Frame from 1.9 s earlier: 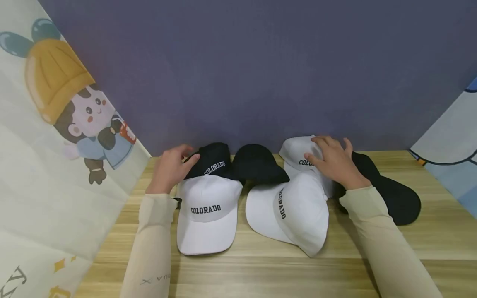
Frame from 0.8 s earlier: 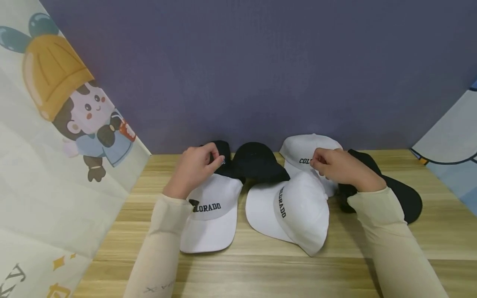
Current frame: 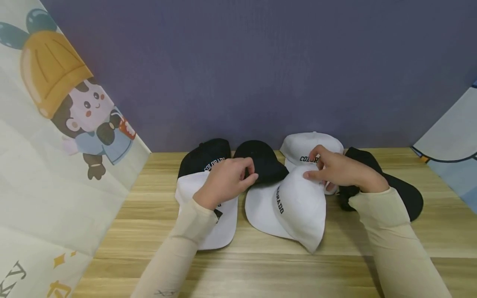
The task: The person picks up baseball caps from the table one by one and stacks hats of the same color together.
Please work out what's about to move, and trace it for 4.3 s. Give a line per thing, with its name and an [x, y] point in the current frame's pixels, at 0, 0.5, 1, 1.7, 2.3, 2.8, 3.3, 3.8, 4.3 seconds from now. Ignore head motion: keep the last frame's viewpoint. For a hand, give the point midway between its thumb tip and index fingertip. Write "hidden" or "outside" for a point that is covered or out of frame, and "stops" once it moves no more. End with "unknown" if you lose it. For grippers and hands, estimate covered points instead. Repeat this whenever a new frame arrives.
white COLORADO baseball cap: [291, 207] [297, 202] [303, 215] [299, 241] [283, 229] [280, 224] [275, 226] stops
left hand: [257, 177] [261, 180] [272, 175] [283, 194] [272, 182] [266, 179] [271, 185] stops
right hand: [311, 167] [307, 153] [297, 163] [283, 184] [295, 186] [296, 185] [290, 187] [291, 183] [327, 152]

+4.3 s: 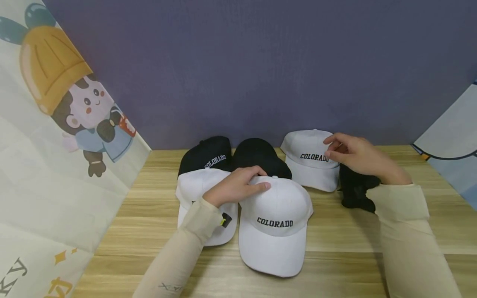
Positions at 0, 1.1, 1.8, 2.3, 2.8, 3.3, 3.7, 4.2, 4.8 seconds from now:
white COLORADO baseball cap: [312, 159] [312, 159] [311, 159] [312, 159] [312, 161] [313, 161] [315, 160] [320, 152] [325, 143]
right hand: [328, 149] [338, 147] [335, 143] [336, 144] [336, 144] [338, 138] [339, 132] [345, 123] [360, 112]

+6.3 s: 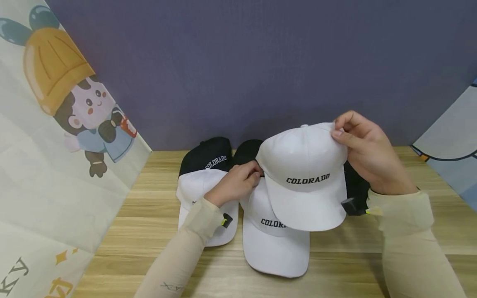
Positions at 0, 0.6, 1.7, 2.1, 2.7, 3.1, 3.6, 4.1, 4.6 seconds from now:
white COLORADO baseball cap: [306, 176] [295, 189] [287, 209] [284, 211] [281, 217] [281, 220] [281, 222] stops
left hand: [263, 174] [255, 151] [261, 167] [262, 170] [262, 177] [262, 180] stops
right hand: [341, 132] [326, 143] [316, 161] [310, 167] [303, 176] [301, 180] [299, 180] [296, 183] [297, 186]

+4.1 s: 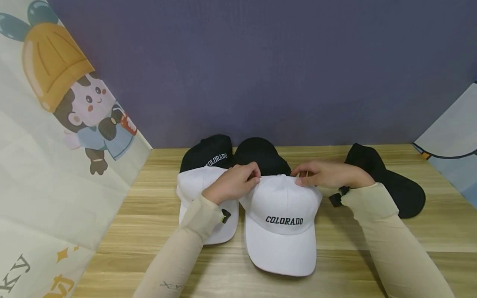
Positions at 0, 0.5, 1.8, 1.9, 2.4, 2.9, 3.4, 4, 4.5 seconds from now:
white COLORADO baseball cap: [196, 189] [196, 189] [196, 189] [196, 189] [210, 205] [209, 207] [207, 209] [203, 193] [211, 180]
left hand: [261, 181] [261, 180] [224, 167] [222, 167] [213, 169] [208, 170] [204, 169] [197, 165] [197, 154]

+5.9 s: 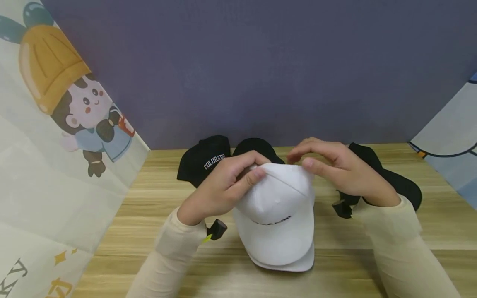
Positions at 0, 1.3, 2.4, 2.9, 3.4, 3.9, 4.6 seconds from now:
white COLORADO baseball cap: [276, 214] [277, 223] [284, 221] [284, 221] [277, 234] [278, 234] [265, 233]
left hand: [270, 174] [250, 191] [257, 189] [260, 184] [274, 202] [275, 203] [263, 201]
right hand: [301, 160] [304, 184] [302, 180] [300, 180] [294, 191] [298, 197] [284, 197]

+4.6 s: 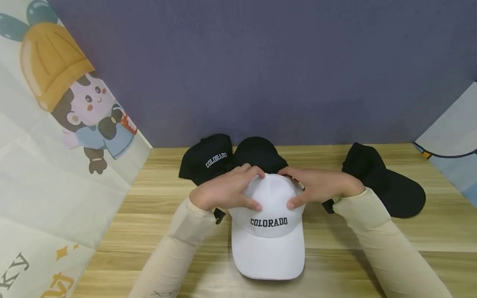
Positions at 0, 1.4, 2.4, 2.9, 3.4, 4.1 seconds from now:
white COLORADO baseball cap: [268, 225] [250, 231] stops
black baseball cap: [384, 180] [384, 180] [384, 180] [384, 180] [383, 191] [358, 189]
left hand: [265, 194] [251, 196] [267, 199] stops
right hand: [286, 189] [278, 173] [316, 159] [342, 161] [339, 162] [367, 155]

